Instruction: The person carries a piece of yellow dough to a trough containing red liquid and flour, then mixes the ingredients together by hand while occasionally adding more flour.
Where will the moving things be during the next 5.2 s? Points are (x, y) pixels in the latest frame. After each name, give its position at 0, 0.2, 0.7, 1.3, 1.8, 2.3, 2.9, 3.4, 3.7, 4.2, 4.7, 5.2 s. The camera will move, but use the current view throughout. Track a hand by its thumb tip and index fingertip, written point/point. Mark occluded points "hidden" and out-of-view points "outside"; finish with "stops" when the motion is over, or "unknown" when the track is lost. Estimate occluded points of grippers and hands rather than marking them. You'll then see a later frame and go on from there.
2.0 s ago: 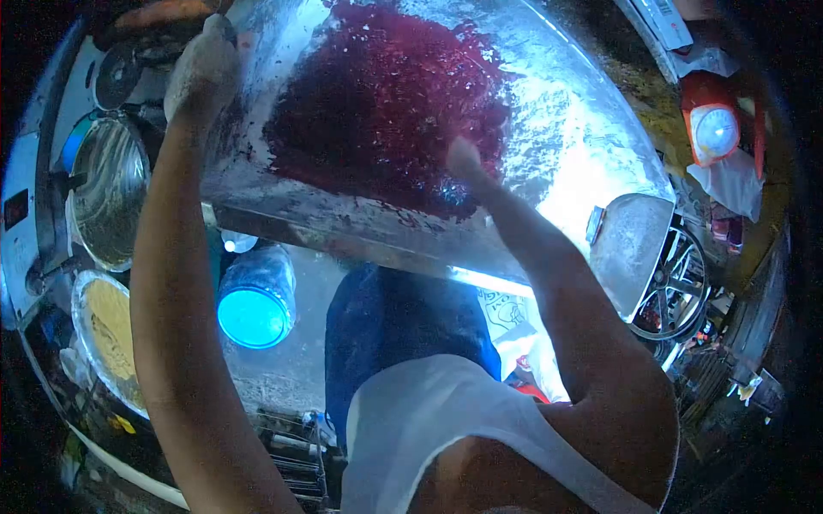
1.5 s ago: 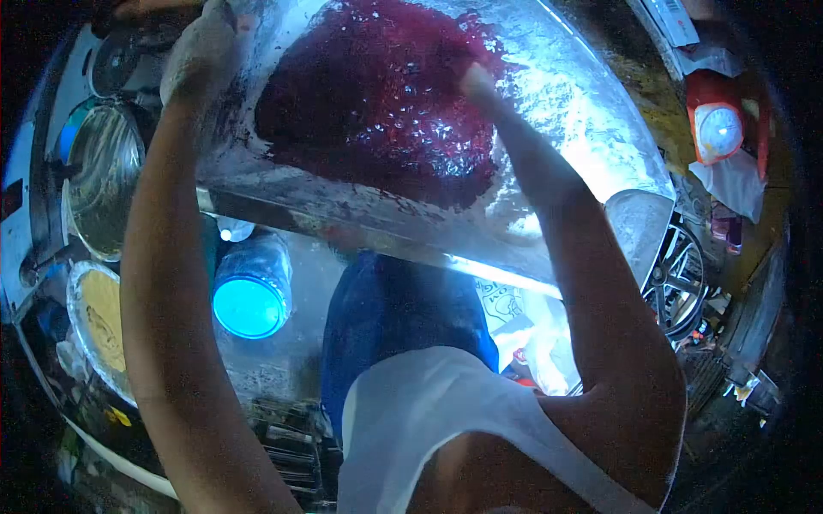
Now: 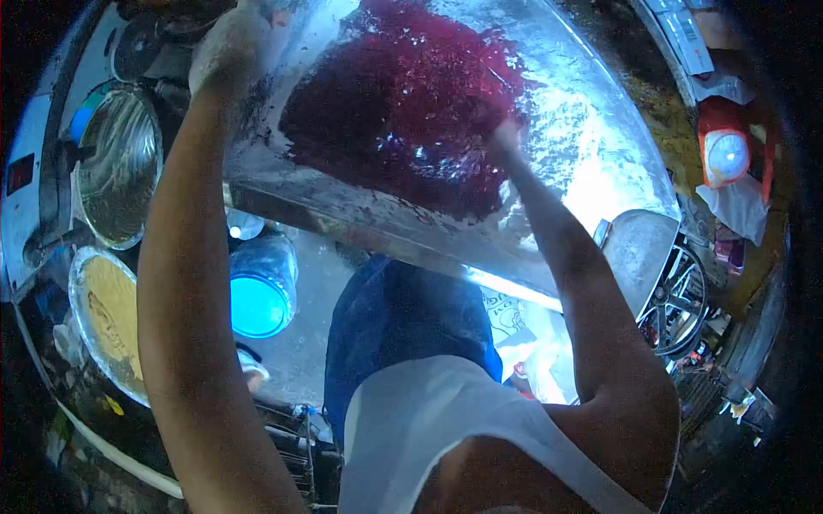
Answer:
left hand: (277, 11)/(251, 6) (279, 10)/(251, 7) (275, 14)/(248, 12) (273, 14)/(250, 13) (277, 14)/(247, 11) (277, 13)/(251, 13) (276, 12)/(248, 11) (279, 13)/(249, 12) (273, 13)/(249, 12) (277, 12)/(252, 7) (252, 8)/(252, 14) (279, 11)/(249, 9)
right hand: (474, 130)/(481, 123) (464, 105)/(471, 104) (460, 136)/(467, 135) (397, 149)/(400, 150) (466, 96)/(470, 99) (397, 161)/(398, 160) (405, 97)/(410, 101) (449, 141)/(448, 142) (468, 121)/(467, 123) (405, 139)/(405, 141) (423, 93)/(421, 98) (446, 158)/(449, 158)

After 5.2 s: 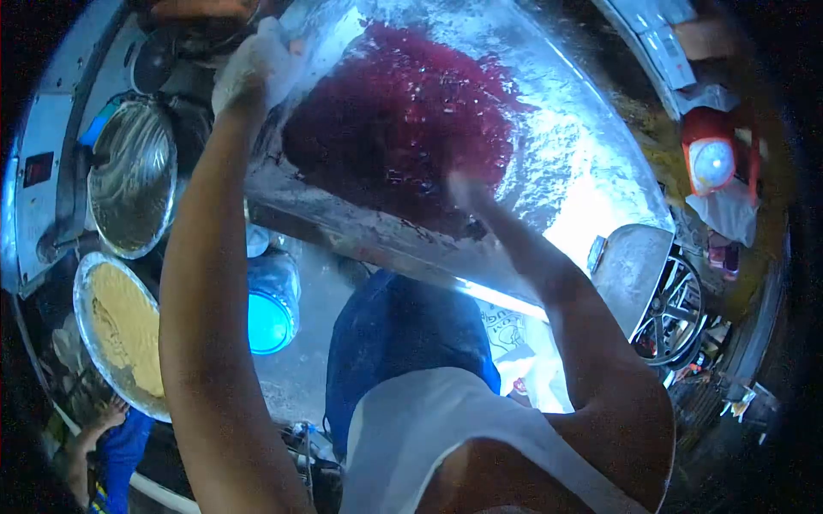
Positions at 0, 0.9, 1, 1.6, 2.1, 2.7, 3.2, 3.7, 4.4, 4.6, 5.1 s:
right hand: (445, 180)/(449, 180) (460, 149)/(464, 149) (448, 122)/(452, 124) (446, 161)/(450, 159) (397, 140)/(400, 136) (375, 146)/(377, 145) (363, 70)/(362, 66) (395, 117)/(395, 119) (425, 159)/(426, 154) (448, 109)/(450, 107) (440, 178)/(444, 178)

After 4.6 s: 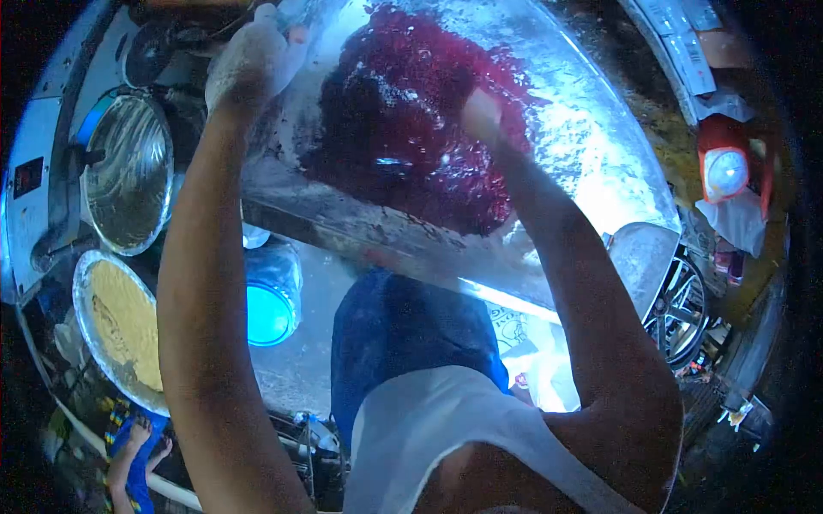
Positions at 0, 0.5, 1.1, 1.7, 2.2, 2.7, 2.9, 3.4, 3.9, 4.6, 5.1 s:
left hand: (296, 29)/(268, 24) (293, 29)/(265, 29) (294, 26)/(266, 25) (290, 21)/(268, 34) (294, 29)/(267, 27) (293, 26)/(264, 26) (296, 26)/(266, 23) (292, 25)/(265, 21) (293, 21)/(262, 16) (286, 26)/(263, 22) outside
right hand: (456, 100)/(458, 98) (446, 170)/(450, 170) (448, 147)/(443, 144) (419, 139)/(419, 138) (394, 170)/(399, 169) (467, 125)/(468, 126) (422, 138)/(424, 139) (447, 169)/(448, 162) (369, 161)/(371, 153) (429, 171)/(437, 167) (477, 114)/(483, 106)

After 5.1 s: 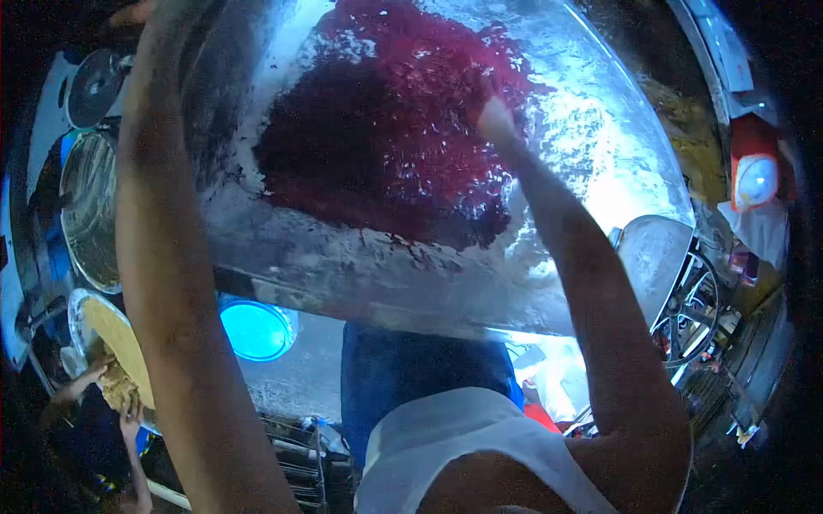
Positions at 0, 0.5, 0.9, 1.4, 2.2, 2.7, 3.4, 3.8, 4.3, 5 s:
right hand: (470, 106)/(476, 97) (463, 100)/(465, 102) (450, 107)/(445, 104) (389, 181)/(393, 180) (415, 99)/(415, 100) (380, 150)/(378, 144) (421, 146)/(428, 151) (414, 165)/(421, 165) (395, 178)/(397, 173) (440, 141)/(430, 131)

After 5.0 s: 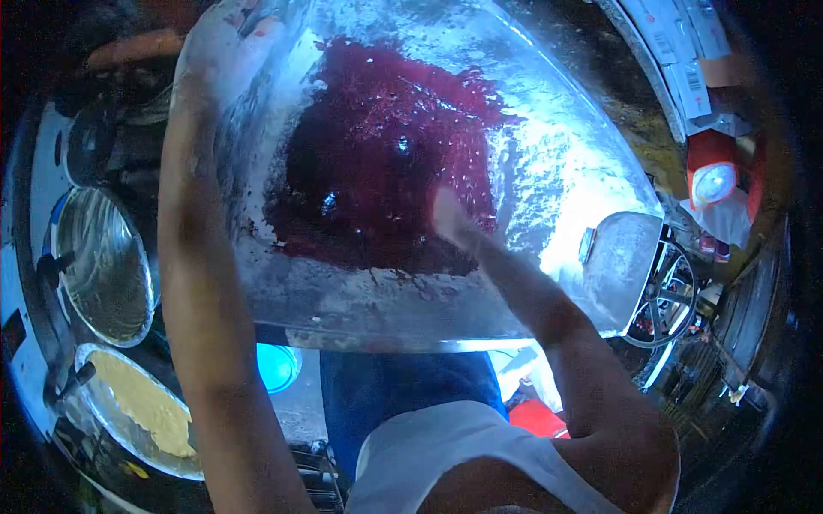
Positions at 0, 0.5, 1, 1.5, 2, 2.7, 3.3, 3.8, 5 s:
left hand: (267, 22)/(275, 8) (272, 25)/(271, 7) (267, 21)/(266, 5) (271, 24)/(261, 6) (268, 18)/(264, 5) (271, 23)/(268, 9) (275, 19)/(256, 6) (278, 12)/outside (270, 20)/(271, 7)
right hand: (425, 176)/(414, 167) (377, 187)/(376, 185) (344, 168)/(346, 165) (365, 183)/(370, 176) (438, 145)/(450, 136) (346, 161)/(350, 160) (428, 152)/(433, 153) (439, 156)/(447, 160) (466, 176)/(465, 178)

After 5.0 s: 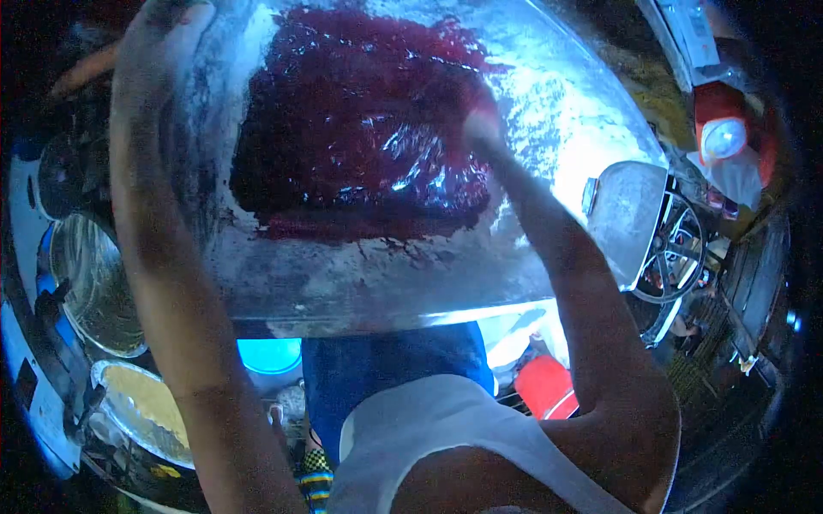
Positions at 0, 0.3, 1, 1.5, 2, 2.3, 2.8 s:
pale yellow dough piece: hidden hidden (391, 225) (327, 207) (327, 207) (378, 226) hidden
right hand: (454, 131)/(453, 134) (413, 163)/(417, 156) (374, 166)/(381, 151) (306, 99)/(313, 101) (376, 122)/(378, 121) (388, 179)/(391, 178) (378, 119)/(375, 117)

